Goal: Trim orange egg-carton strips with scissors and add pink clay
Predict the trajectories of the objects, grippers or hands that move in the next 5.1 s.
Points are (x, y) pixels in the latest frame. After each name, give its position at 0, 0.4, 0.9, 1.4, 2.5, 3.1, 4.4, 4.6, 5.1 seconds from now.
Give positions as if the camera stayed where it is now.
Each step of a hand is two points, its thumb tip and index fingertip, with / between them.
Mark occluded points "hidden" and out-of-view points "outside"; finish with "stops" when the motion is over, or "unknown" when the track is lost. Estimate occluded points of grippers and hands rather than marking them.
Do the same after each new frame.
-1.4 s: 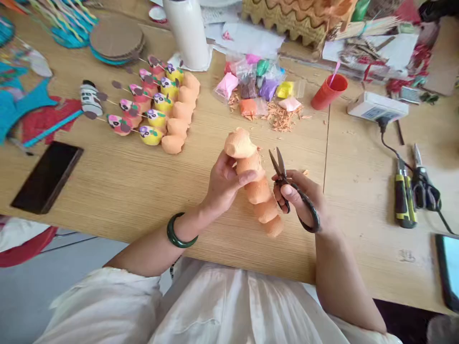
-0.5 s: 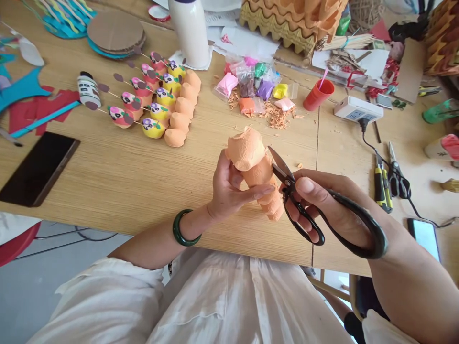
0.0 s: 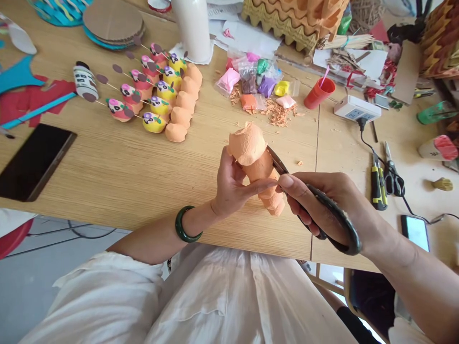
orange egg-carton strip: (259, 170) (257, 168) (260, 169) (262, 179) (259, 171) (256, 168) (260, 175) (262, 176) (262, 178)
black-handled scissors: (307, 196) (302, 188) (300, 186) (309, 168) (286, 192) (279, 191) (282, 190) (286, 186) (302, 180)
left hand: (277, 184)/(249, 148) (279, 182)/(248, 143) (277, 179)/(253, 149) (263, 162)/(254, 142) (269, 168)/(253, 141) (271, 171)/(252, 141) (270, 169)/(254, 143) (270, 167)/(255, 143) (254, 147)/(252, 148)
right hand: (274, 181)/(296, 213) (270, 181)/(298, 205) (262, 170)/(294, 201) (280, 158)/(298, 177) (279, 187)/(278, 190) (276, 185)/(278, 187) (279, 183)/(283, 191) (271, 180)/(282, 188) (287, 171)/(282, 178)

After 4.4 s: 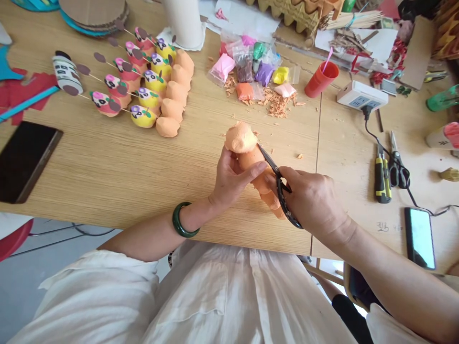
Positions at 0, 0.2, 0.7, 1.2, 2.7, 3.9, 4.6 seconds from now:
orange egg-carton strip: (257, 170) (259, 171) (259, 173) (258, 179) (248, 156) (250, 154) (236, 160)
black-handled scissors: (280, 185) (285, 181) (301, 175) (291, 179) (276, 189) (278, 188) (309, 172)
left hand: (267, 164)/(250, 136) (267, 162)/(251, 135) (250, 140)/(249, 141) (259, 148)/(254, 140) (256, 138)/(251, 128) (257, 145)/(246, 119) (245, 135)/(247, 148)
right hand: (277, 178)/(282, 187) (268, 175)/(281, 183) (286, 165)/(281, 173) (267, 182)/(266, 169) (263, 187)/(262, 186) (261, 185)/(261, 182) (297, 164)/(297, 162)

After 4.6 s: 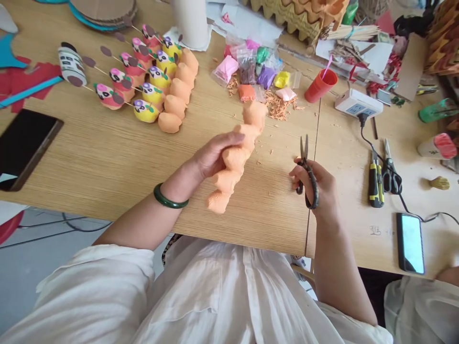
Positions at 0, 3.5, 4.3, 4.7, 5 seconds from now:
orange egg-carton strip: (236, 158) (358, 127) (361, 122) (355, 124) (319, 122)
black-handled scissors: (306, 172) (337, 163) (336, 164) (335, 164) (327, 164)
left hand: (246, 133)/(247, 146) (231, 148)/(250, 127) (259, 219)/(280, 213) (277, 145)/(288, 135) (299, 157)/(304, 139)
right hand: (295, 164)/(295, 162) (356, 150)/(356, 138) (356, 150)/(359, 141) (360, 150)/(357, 142) (352, 146)/(344, 142)

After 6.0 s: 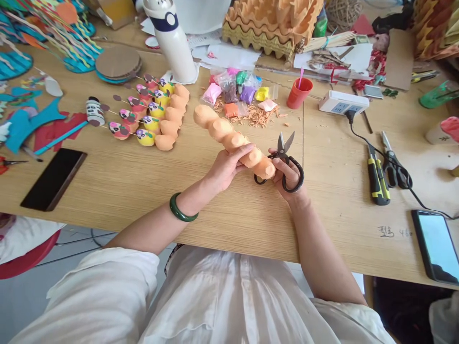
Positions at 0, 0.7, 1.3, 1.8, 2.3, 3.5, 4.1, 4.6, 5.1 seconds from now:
orange egg-carton strip: (234, 142) (231, 144) (214, 131) (227, 137) (228, 136) (233, 138) (219, 134) stops
black-handled scissors: (283, 161) (278, 164) (266, 159) (268, 161) (267, 163) (270, 163) (265, 166) (262, 169) (262, 169)
left hand: (255, 143)/(251, 145) (252, 149)/(248, 150) (235, 144)/(233, 135) (244, 150)/(242, 141) (242, 152)/(243, 140) (247, 158)/(245, 144) (233, 152)/(233, 133) (234, 153)/(234, 133) (237, 154)/(235, 134)
right hand: (272, 159)/(270, 151) (265, 163)/(266, 153) (252, 160)/(257, 147) (256, 165)/(259, 153) (266, 167)/(259, 154) (260, 166)/(261, 154) (262, 168)/(258, 160) stops

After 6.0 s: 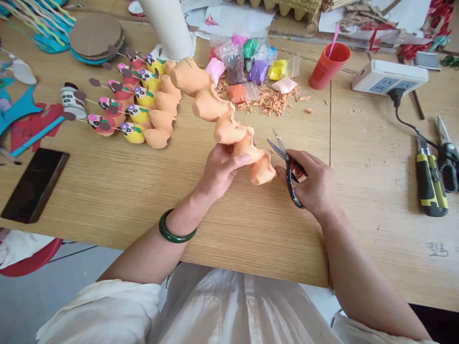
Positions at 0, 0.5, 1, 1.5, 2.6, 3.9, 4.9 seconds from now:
orange egg-carton strip: (228, 128) (229, 127) (229, 127) (218, 127) (223, 128) (227, 115) (217, 110)
black-handled scissors: (288, 165) (281, 175) (286, 171) (283, 172) (292, 164) (302, 166) (276, 178)
left hand: (253, 153)/(246, 130) (246, 153)/(248, 131) (244, 150)/(247, 131) (243, 150)/(240, 123) (251, 149)/(243, 130) (248, 147)/(243, 128) (244, 151)/(239, 126)
right hand: (278, 167)/(280, 159) (273, 177)/(269, 170) (271, 174)/(274, 166) (277, 176)/(271, 166) (278, 167)/(281, 161) (274, 171)/(283, 153) (260, 181)/(274, 181)

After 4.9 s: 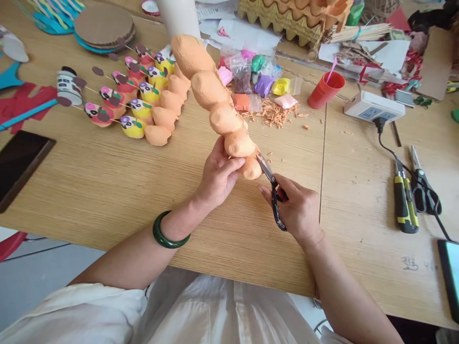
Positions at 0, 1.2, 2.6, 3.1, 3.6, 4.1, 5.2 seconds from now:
orange egg-carton strip: (225, 117) (224, 114) (227, 116) (220, 113) (224, 111) (224, 112) (249, 118)
black-handled scissors: (273, 186) (279, 192) (276, 191) (276, 187) (274, 190) (288, 190) (272, 200)
left hand: (247, 158)/(244, 134) (248, 157)/(244, 131) (248, 159)/(246, 136) (247, 158)/(244, 133) (249, 160)/(245, 135) (245, 160)/(247, 135) (240, 156)/(246, 146)
right hand: (259, 188)/(270, 189) (259, 184)/(265, 197) (260, 184)/(268, 196) (259, 184)/(269, 180) (261, 182)/(267, 193) (265, 184)/(270, 184) (256, 189)/(266, 203)

